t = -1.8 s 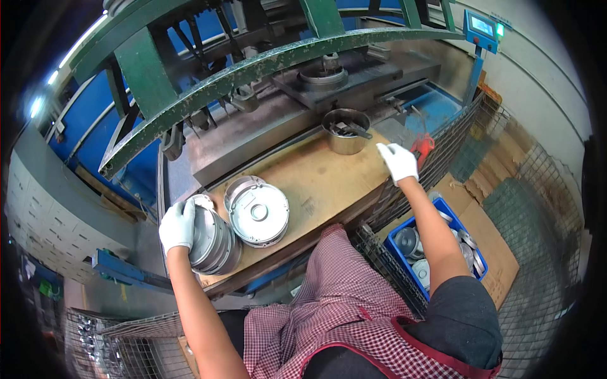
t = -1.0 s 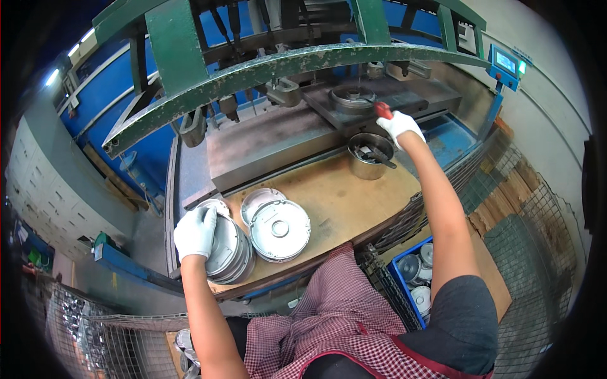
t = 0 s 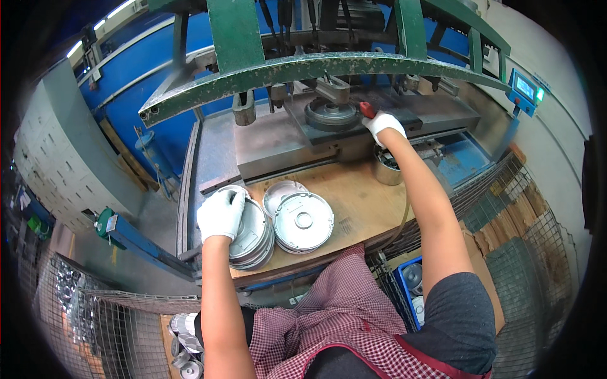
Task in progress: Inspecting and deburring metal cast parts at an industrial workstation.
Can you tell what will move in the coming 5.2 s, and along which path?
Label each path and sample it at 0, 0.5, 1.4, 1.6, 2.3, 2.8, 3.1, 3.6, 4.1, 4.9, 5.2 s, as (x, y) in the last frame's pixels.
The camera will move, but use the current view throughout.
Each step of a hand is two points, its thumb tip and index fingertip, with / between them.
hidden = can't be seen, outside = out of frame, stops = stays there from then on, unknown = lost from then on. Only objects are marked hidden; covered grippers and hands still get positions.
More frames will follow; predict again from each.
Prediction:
red air blow gun: (367, 110) (460, 184) (460, 190) (460, 190) (460, 190) (460, 190) (460, 190) (460, 190) (449, 178) (320, 216) (368, 232)
round cast metal cover: (333, 111) (333, 111) (273, 127) (300, 174) (304, 213) (304, 213) (304, 213) (304, 213) (303, 210) (299, 200) (301, 205)
round cast metal cover: (245, 226) (245, 226) (245, 226) (245, 226) (245, 187) (278, 122) stops
left hand: (241, 194)/(237, 196) (241, 193)/(238, 196) (244, 193)/(240, 195) (224, 179)/(218, 175) (262, 213)/(252, 204) (281, 133)/(276, 130) (273, 135)/(270, 132) (281, 141)/(276, 130) (327, 247)/(313, 231) (315, 230)/(306, 223) (300, 221)/(302, 209)
right hand: (363, 121)/(375, 120) (451, 190)/(464, 188) (279, 135)/(288, 129) (308, 199)/(315, 190) (405, 181)/(413, 173) (414, 184)/(419, 192) (414, 185)/(418, 194) (438, 184)/(455, 175) (436, 181)/(437, 182) (317, 232)/(327, 217) (366, 251)/(381, 232)

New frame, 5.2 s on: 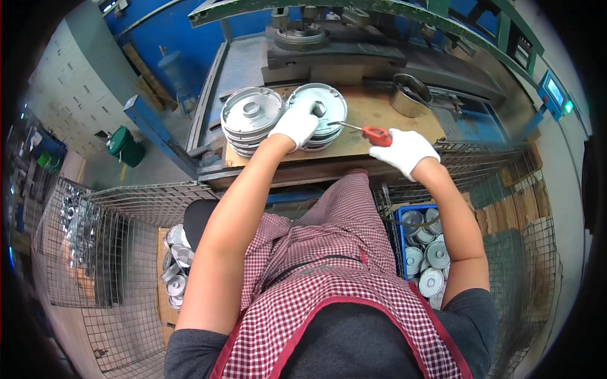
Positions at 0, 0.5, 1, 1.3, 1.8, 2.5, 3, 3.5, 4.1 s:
red air blow gun: (377, 136) (449, 121) (472, 141) stops
round cast metal cover: (317, 109) (317, 110) (332, 124) (347, 151) (348, 170) (421, 234) (413, 221) hidden hidden
left hand: (313, 118)/(317, 110) (327, 145)/(321, 121) (334, 166)/(324, 156) (339, 192)/(331, 181) (331, 209)/(321, 202) (333, 203)/(329, 187) (306, 167)/(298, 161) (267, 91)/(255, 95) (272, 89)/(264, 98)
right hand: (371, 154)/(389, 144) (437, 125)/(446, 125) (466, 147)/(482, 151) (412, 153)/(395, 149) (379, 179)/(359, 168) (429, 239)/(426, 238) (409, 221)/(406, 224) (420, 123)/(426, 121) (437, 125)/(440, 129)

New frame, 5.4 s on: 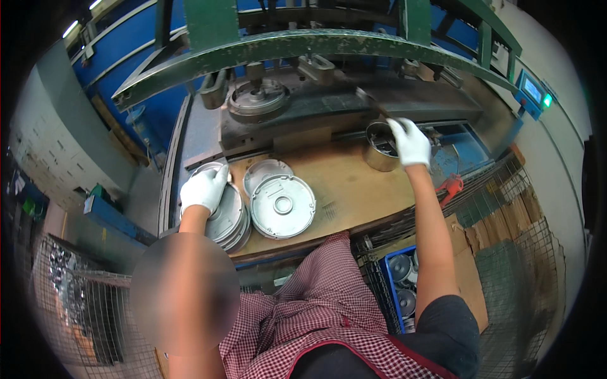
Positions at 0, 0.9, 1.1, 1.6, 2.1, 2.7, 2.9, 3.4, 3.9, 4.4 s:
dark-handled brush: (377, 106) (396, 98) (393, 143) (394, 144) hidden hidden hidden hidden (395, 148) (395, 148)
left hand: (225, 167)/(219, 178) (222, 167)/(215, 178) (221, 168)/(215, 177) (223, 167)/(217, 176) (235, 163)/(232, 172) (250, 151)/(245, 141) (253, 153)/(247, 142) (243, 158)/(240, 151) (228, 163)/(223, 173) (225, 164)/(219, 174)
right hand: (391, 122)/(397, 119) (413, 106)/(416, 100) (407, 141)/(410, 135) (405, 137)/(411, 132) (416, 168)/(422, 170) (426, 158)/(424, 150) (432, 157)/(431, 149) (423, 159)/(427, 157) (418, 170)/(422, 181) (415, 172)/(418, 184)

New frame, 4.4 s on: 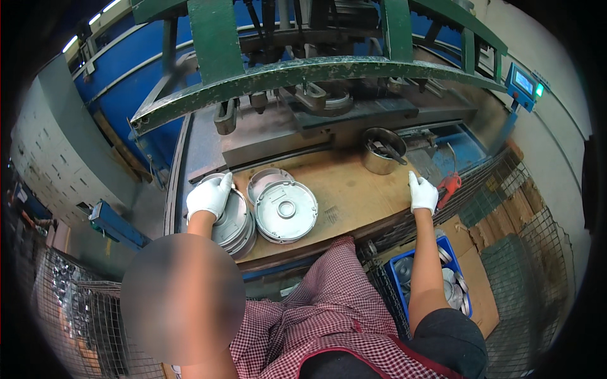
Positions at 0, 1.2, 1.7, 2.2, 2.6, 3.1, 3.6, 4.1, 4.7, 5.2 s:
dark-handled brush: (391, 153) (391, 144) (381, 98) (309, 81) (299, 104) (254, 101) (388, 148) (388, 150) hidden hidden
right hand: (412, 173)/(416, 185) (400, 146)/(406, 145) (387, 104)/(393, 108) (311, 82)/(314, 79) (303, 108)/(316, 109) (254, 100)/(265, 104) (399, 142)/(402, 139) (397, 157)/(404, 147) (415, 169)/(419, 166) (415, 166)/(421, 173)

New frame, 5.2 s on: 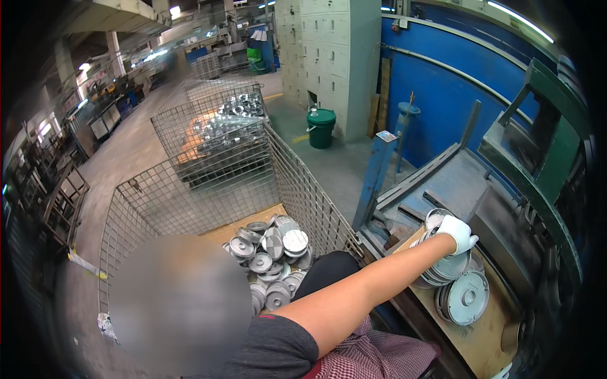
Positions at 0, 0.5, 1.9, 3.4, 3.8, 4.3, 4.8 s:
left hand: (476, 238)/(461, 242) (476, 238)/(461, 241) (466, 233)/(455, 231) (462, 239)/(451, 236) (462, 238)/(451, 236) (465, 236)/(452, 235) (467, 239)/(454, 238)

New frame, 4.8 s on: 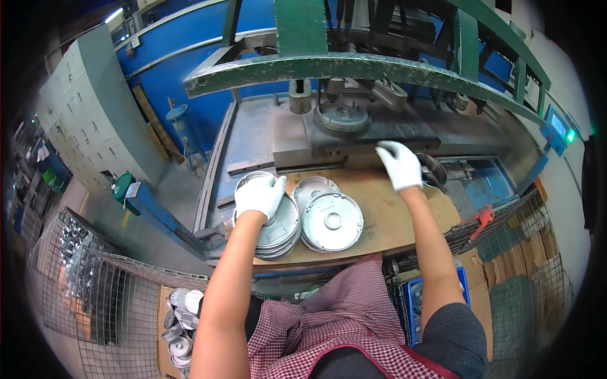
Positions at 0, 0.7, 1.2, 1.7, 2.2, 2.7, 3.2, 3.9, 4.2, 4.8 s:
red air blow gun: (485, 217) (485, 217) (485, 217) (476, 198) (386, 190) (479, 208) (478, 221) (478, 221) (478, 221) (488, 209)
round cast metal cover: (342, 117) (316, 128) (334, 216) stops
round cast metal cover: (274, 219) (274, 219) (274, 219) (274, 219) (274, 219) (265, 214) (298, 151) (318, 117) stops
left hand: (282, 180)/(273, 189) (285, 180)/(276, 187) (278, 177)/(272, 182) (277, 177)/(270, 183) (281, 175)/(271, 184) (283, 241)/(274, 229) (307, 178)/(300, 172) (317, 129)/(314, 125) (322, 128)/(319, 124) (319, 245)/(312, 208)
right hand: (380, 150)/(383, 145) (324, 143)/(334, 139) (388, 223)/(401, 203) (465, 199)/(469, 202) (378, 202)/(390, 191) (469, 209)/(481, 208) (448, 203)/(450, 208) (449, 207)/(450, 212) (449, 204)/(450, 211) (475, 199)/(483, 206)

